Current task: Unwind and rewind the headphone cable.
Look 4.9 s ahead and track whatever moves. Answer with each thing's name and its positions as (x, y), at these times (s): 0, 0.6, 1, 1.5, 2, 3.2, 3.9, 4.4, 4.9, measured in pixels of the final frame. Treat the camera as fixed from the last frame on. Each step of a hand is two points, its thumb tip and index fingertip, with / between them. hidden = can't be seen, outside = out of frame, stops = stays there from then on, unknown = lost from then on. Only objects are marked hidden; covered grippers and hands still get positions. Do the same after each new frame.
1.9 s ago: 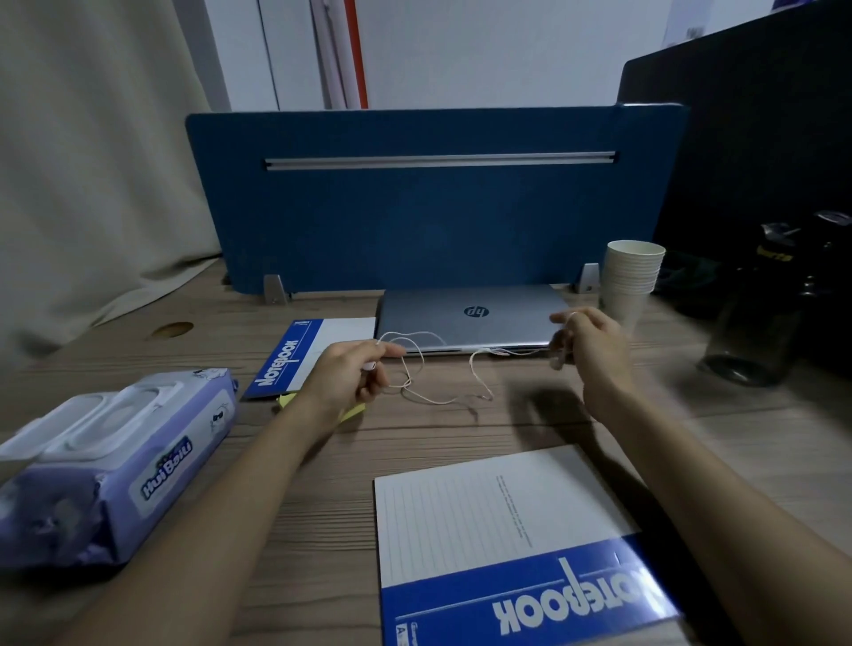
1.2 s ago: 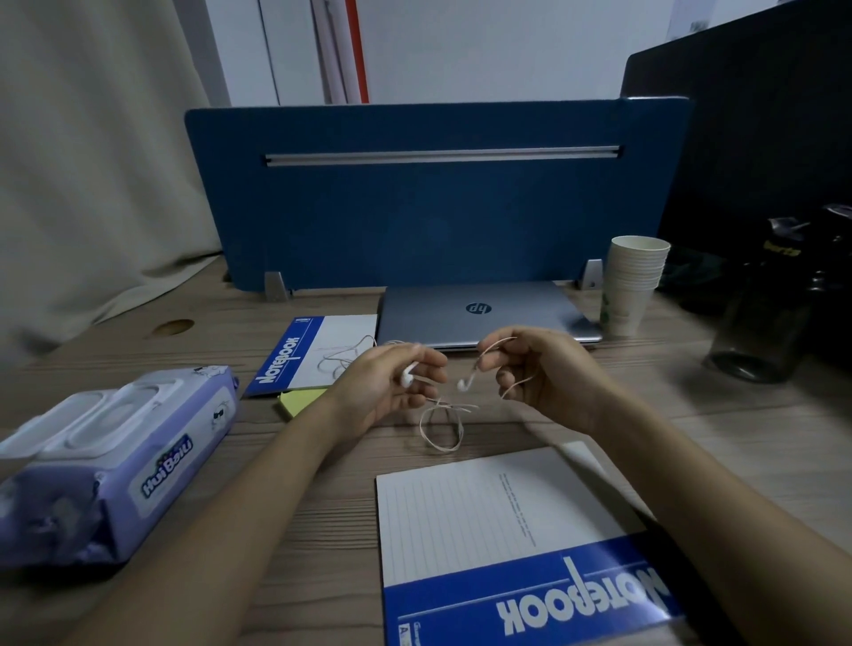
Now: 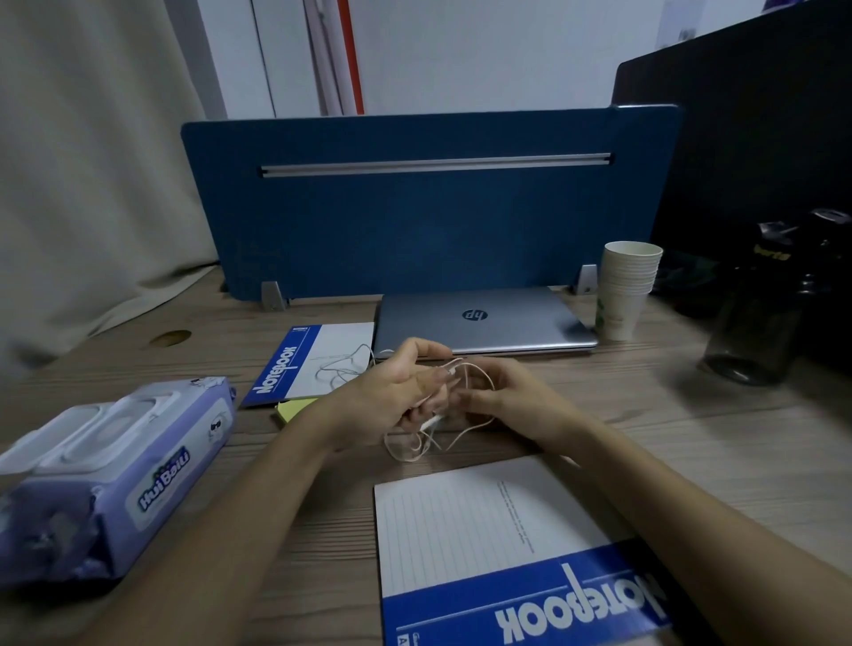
white wired earphones: (431, 406) (416, 360) (388, 355) (375, 367) (410, 364) (371, 391) (457, 372) (413, 332) (354, 359)
left hand: (449, 370)/(454, 363) (392, 319)/(378, 358) (311, 299)/(321, 279) (320, 318)/(332, 308) (412, 386)/(425, 408) (338, 318)/(364, 319) (418, 376)/(421, 415) (372, 313)/(387, 316) (338, 309)/(366, 314)
right hand: (448, 399)/(435, 383) (483, 354)/(483, 367) (460, 397)/(464, 415) (424, 434)/(428, 439) (461, 350)/(459, 361) (408, 437)/(402, 441) (486, 331)/(500, 338) (481, 360)/(480, 367) (423, 416)/(414, 423)

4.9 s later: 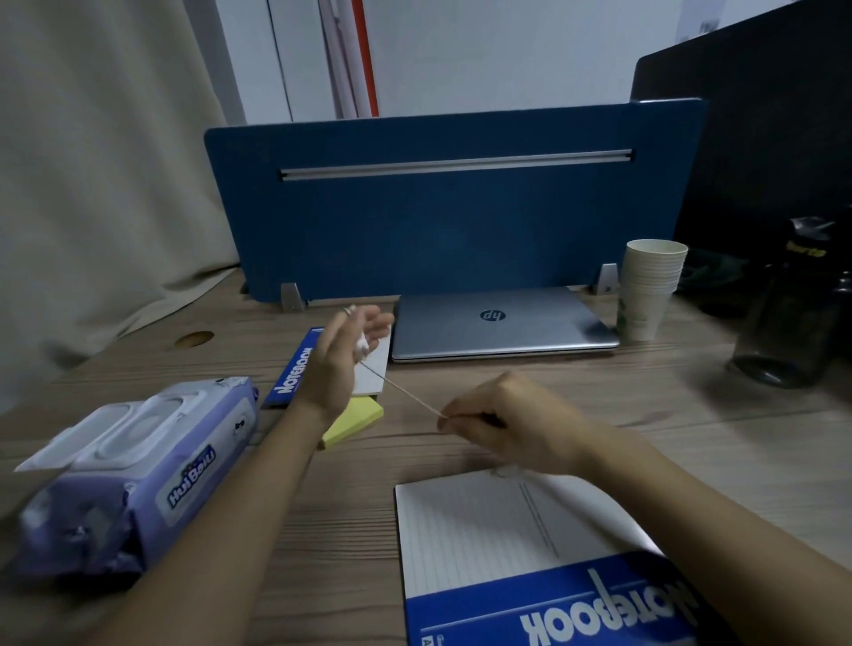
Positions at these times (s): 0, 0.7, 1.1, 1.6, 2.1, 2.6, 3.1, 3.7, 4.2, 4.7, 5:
white wired earphones: (374, 360) (426, 352) (365, 314) (400, 365) (440, 366) (383, 335) (409, 364) (433, 370) (446, 389) (445, 390) (456, 402)
left hand: (358, 310)/(385, 315) (413, 339)/(413, 366) (336, 300)/(381, 278) (396, 329)/(421, 339) (435, 365)/(410, 405) (369, 295)/(391, 292) (408, 347)/(427, 367) (429, 354)/(428, 396) (448, 374)/(454, 413) (451, 371)/(433, 407) (462, 379)/(440, 413)
right hand: (444, 417)/(435, 424) (551, 308)/(554, 314) (484, 386)/(475, 385) (447, 404)/(438, 407) (524, 317)/(534, 327) (481, 372)/(481, 378) (450, 397)/(446, 404) (500, 340)/(508, 344) (499, 351)/(490, 352) (475, 366)/(476, 361) (466, 372)/(463, 383)

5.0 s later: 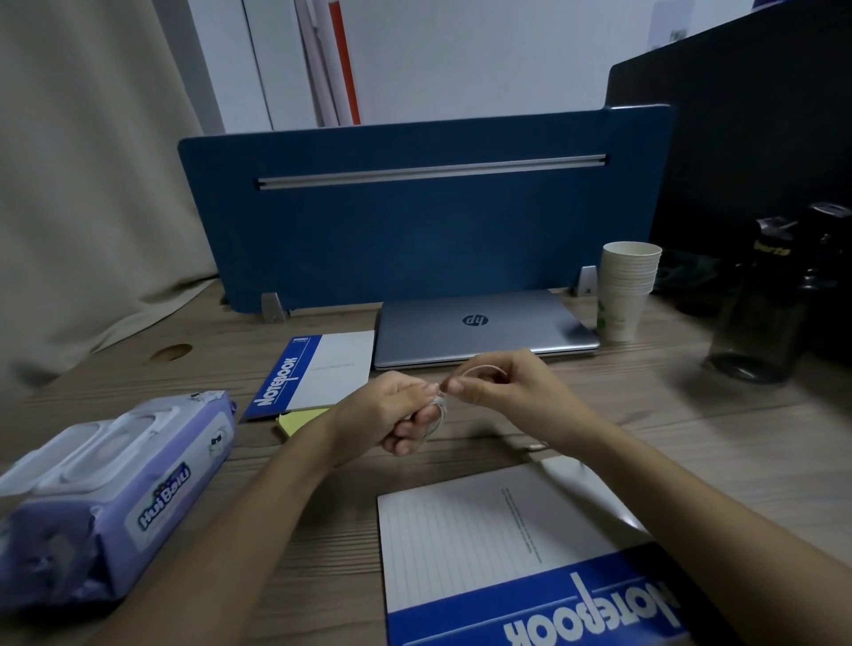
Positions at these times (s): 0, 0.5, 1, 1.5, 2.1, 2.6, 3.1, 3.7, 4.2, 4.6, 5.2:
white wired earphones: (437, 409) (430, 399) (431, 405) (432, 406) (443, 407) (446, 392) (425, 376) (450, 399) (462, 437) (435, 375) (452, 381)
left hand: (442, 386)/(420, 421) (433, 371)/(414, 410) (440, 381)/(424, 419) (442, 375)/(434, 391) (443, 367)/(468, 392) (442, 383)/(452, 391) (412, 363)/(418, 363) (441, 381)/(451, 388) (455, 417)/(459, 431) (425, 366)/(432, 369) (434, 373)/(449, 374)
right hand: (446, 378)/(444, 389) (457, 373)/(445, 381) (433, 410)/(447, 415) (447, 401)/(459, 410) (456, 386)/(467, 395) (458, 385)/(471, 393) (461, 387)/(467, 394) (456, 413)/(474, 432) (458, 379)/(474, 403) (448, 390)/(442, 409) (456, 394)/(486, 424)

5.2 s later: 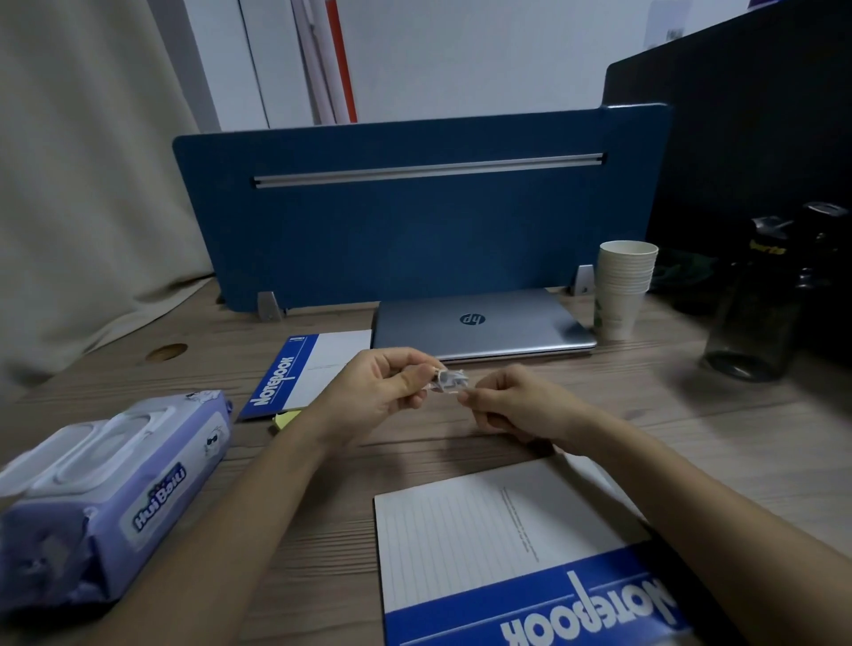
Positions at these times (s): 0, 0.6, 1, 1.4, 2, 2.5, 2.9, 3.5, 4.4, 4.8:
white wired earphones: (449, 381) (442, 393) (438, 367) (455, 406) (463, 420) (431, 363) (444, 356) (427, 387) (459, 427) (423, 375)
left hand: (431, 372)/(446, 373) (437, 387)/(436, 388) (429, 359)/(417, 360) (451, 395)/(439, 393) (454, 411)/(449, 405) (415, 361)/(409, 360) (422, 360)/(426, 355) (420, 381)/(413, 380) (450, 418)/(447, 411) (415, 373)/(409, 373)
right hand: (453, 394)/(483, 423) (470, 360)/(458, 382) (436, 415)/(441, 438) (465, 391)/(503, 411) (473, 362)/(492, 382) (448, 378)/(436, 392) (442, 402)/(465, 435) (454, 374)/(444, 401) (472, 372)/(478, 387) (442, 384)/(436, 393)

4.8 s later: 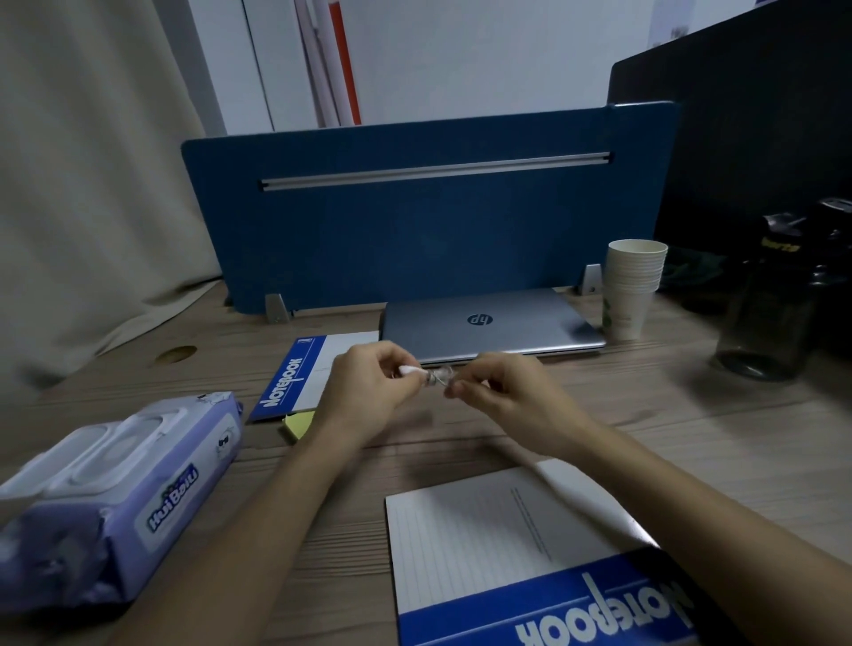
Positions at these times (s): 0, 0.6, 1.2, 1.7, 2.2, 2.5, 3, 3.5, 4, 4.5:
white wired earphones: (433, 376) (443, 336) (457, 412) (437, 363) (442, 363) (445, 366) (452, 367) (451, 377) (469, 403) (468, 398)
left hand: (425, 373)/(418, 374) (423, 338)/(425, 337) (455, 407)/(448, 402) (427, 360)/(419, 359) (430, 361)/(422, 359) (434, 366)/(427, 363) (443, 368)/(438, 361) (437, 377)/(435, 374) (432, 385)/(445, 393) (347, 364)/(359, 358)
right hand: (452, 384)/(447, 394) (469, 370)/(467, 379) (475, 360)/(481, 343) (484, 366)/(474, 365) (475, 364)/(469, 363) (473, 369)/(471, 367) (473, 369)/(482, 367) (478, 365)/(475, 354) (492, 416)/(491, 399) (507, 385)/(507, 376)

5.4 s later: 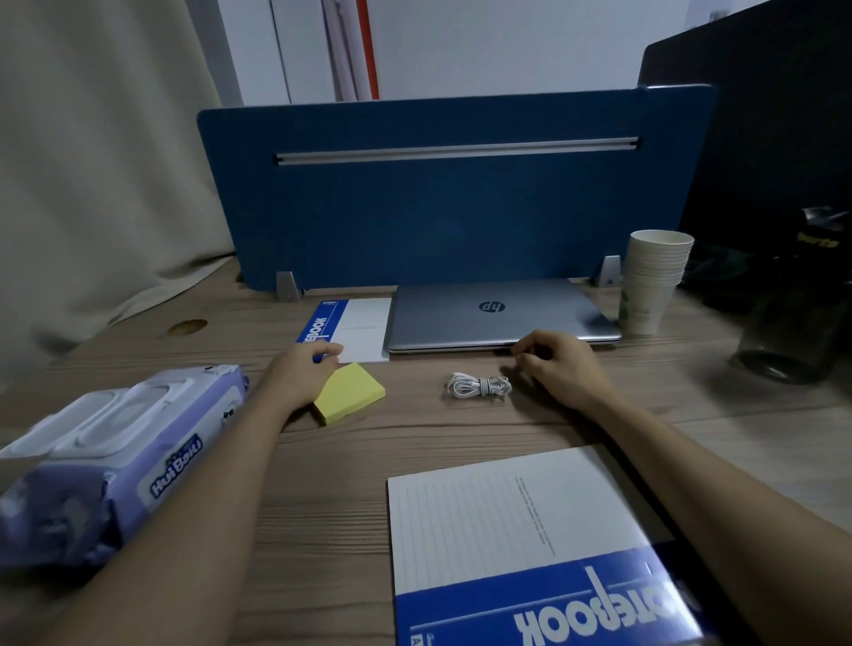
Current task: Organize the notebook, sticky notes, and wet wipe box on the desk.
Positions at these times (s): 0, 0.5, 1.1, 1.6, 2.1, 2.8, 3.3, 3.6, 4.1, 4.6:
blue and white notebook: (531, 550) (531, 550) (542, 557) (502, 505) (455, 321) (357, 326) (333, 330) stops
left hand: (335, 353)/(337, 344) (377, 356)/(386, 356) (467, 532)/(426, 487) (436, 461)/(418, 458) (343, 342)/(378, 359) (287, 334)/(295, 332) (275, 344)/(277, 348) (298, 345)/(293, 345) (293, 350)/(286, 359) (294, 417)/(302, 380)
right hand: (520, 358)/(513, 354) (522, 378)/(527, 380) (570, 515)/(561, 461) (526, 428)/(542, 421) (503, 359)/(510, 355) (500, 341)/(488, 328) (509, 343)/(494, 334) (505, 345)/(489, 339) (504, 346)/(487, 342) (494, 391)/(482, 383)

